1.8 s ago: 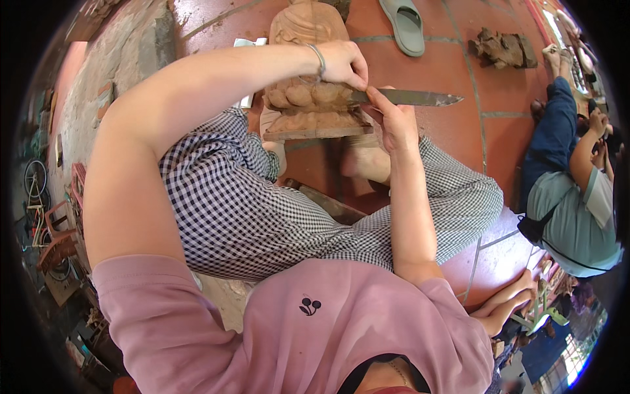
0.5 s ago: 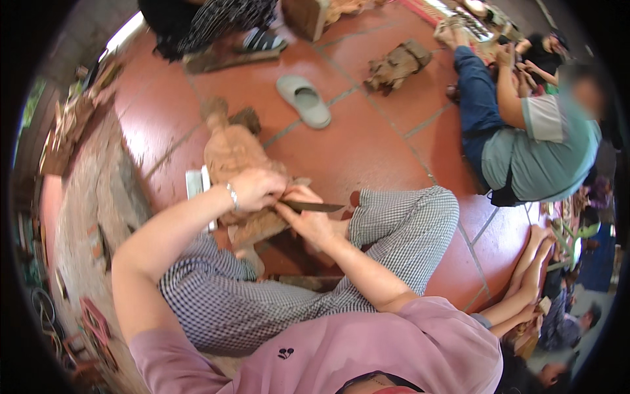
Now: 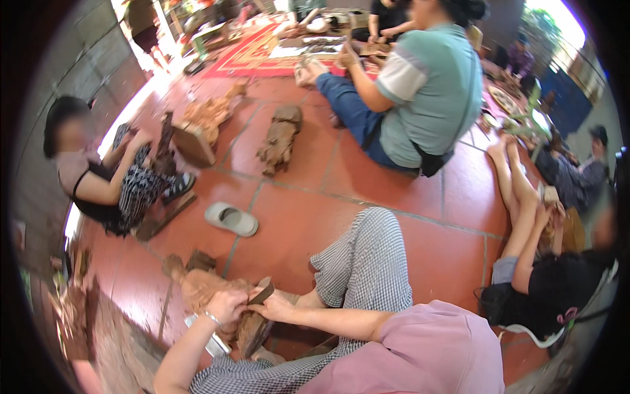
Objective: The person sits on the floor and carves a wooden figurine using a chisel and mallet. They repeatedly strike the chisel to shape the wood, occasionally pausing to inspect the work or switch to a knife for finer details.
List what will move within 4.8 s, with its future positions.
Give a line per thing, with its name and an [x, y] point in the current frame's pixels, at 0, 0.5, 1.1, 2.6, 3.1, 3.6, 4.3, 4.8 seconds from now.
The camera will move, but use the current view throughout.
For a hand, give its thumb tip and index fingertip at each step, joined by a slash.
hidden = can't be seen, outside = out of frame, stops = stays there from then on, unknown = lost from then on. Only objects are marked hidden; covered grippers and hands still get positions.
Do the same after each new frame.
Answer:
long steel carving knife: [262, 294] [253, 301] [256, 302] [242, 292] [236, 295] [239, 282] [262, 275] [267, 278]
left hand: [246, 307]/[244, 303] [245, 305]/[241, 302] [246, 310]/[240, 306] [243, 306]/[239, 299] [235, 308]/[232, 301] [237, 302]/[231, 298] [252, 296]/[244, 292] [248, 304]/[245, 298]
right hand: [248, 308]/[251, 302] [247, 307]/[248, 302] [247, 310]/[249, 305] [241, 307]/[239, 299] [239, 309]/[237, 302] [242, 301]/[241, 294] [252, 294]/[256, 291] [252, 297]/[256, 292]

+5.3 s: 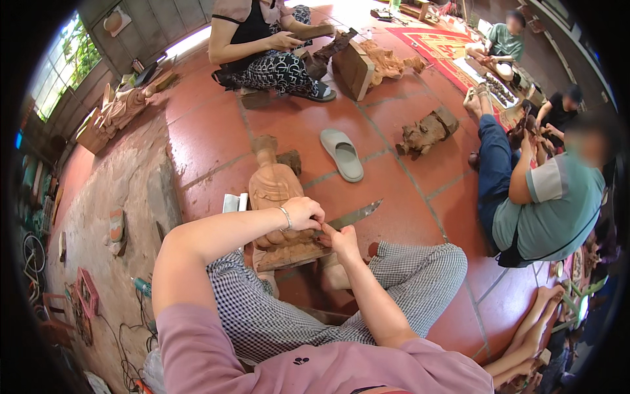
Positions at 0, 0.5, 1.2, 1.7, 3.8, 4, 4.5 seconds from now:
long steel carving knife: [349, 218] [350, 229] [346, 229] [344, 233] [349, 241] [347, 238] [363, 234]
left hand: [318, 226]/[318, 222] [314, 236]/[311, 227] [317, 233]/[314, 225] [314, 234]/[311, 224] [312, 234]/[310, 227] [311, 234]/[311, 225] [297, 222]/[291, 211]
right hand: [323, 224]/[321, 224] [320, 229]/[321, 230] [318, 231]/[320, 228] [316, 233]/[320, 231] [319, 233]/[320, 231] [318, 233]/[320, 228] [331, 226]/[333, 228]

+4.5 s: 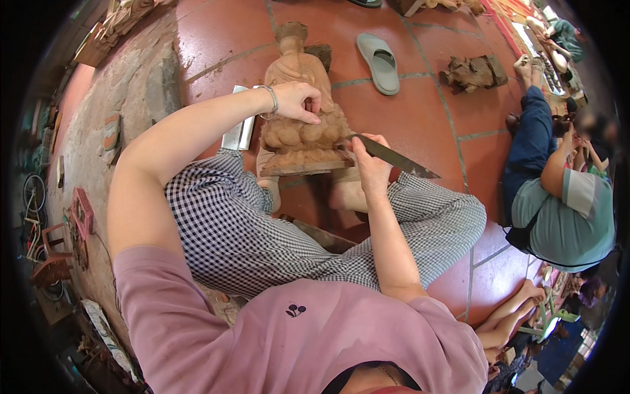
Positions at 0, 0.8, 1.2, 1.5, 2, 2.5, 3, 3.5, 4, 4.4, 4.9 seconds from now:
long steel carving knife: [392, 157] [382, 141] [380, 153] [383, 148] [379, 136] [378, 137] [380, 137] [381, 146] [384, 149] [385, 149] [385, 154]
left hand: [317, 125]/[311, 111] [305, 137]/[315, 112] [300, 140]/[321, 112] [305, 136]/[320, 113] [339, 131]/[339, 126] [341, 129]/[344, 125] [340, 130]/[344, 126] [338, 134]/[339, 129] stops
right hand: [356, 138]/[358, 140] [339, 139]/[345, 137] [339, 139]/[344, 140] [343, 138]/[345, 137] [345, 132]/[346, 128] [348, 132]/[351, 126] [347, 132]/[352, 125] [347, 134]/[349, 127] [346, 140]/[347, 132] stops

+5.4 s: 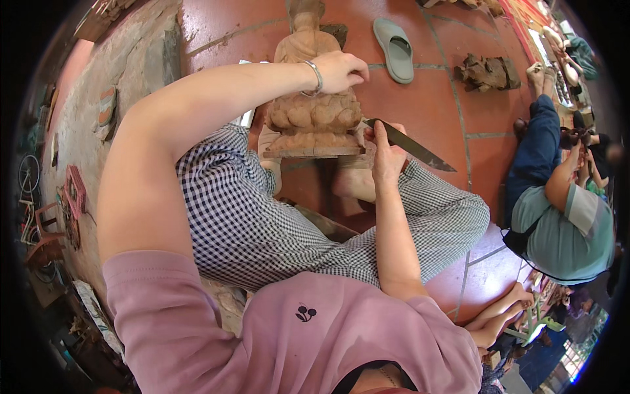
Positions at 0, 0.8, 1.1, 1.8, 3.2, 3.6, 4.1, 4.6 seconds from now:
long steel carving knife: [409, 145] [389, 142] [390, 141] [388, 146] [385, 142] [386, 143] [394, 152] [388, 145]
left hand: [361, 87]/[363, 85] [350, 118]/[353, 112] [350, 120]/[359, 113] [330, 160]/[352, 123] stops
right hand: [376, 123]/[379, 122] [364, 125]/[367, 120] [363, 123]/[367, 120] [361, 130]/[366, 129] [364, 124]/[367, 121] stops

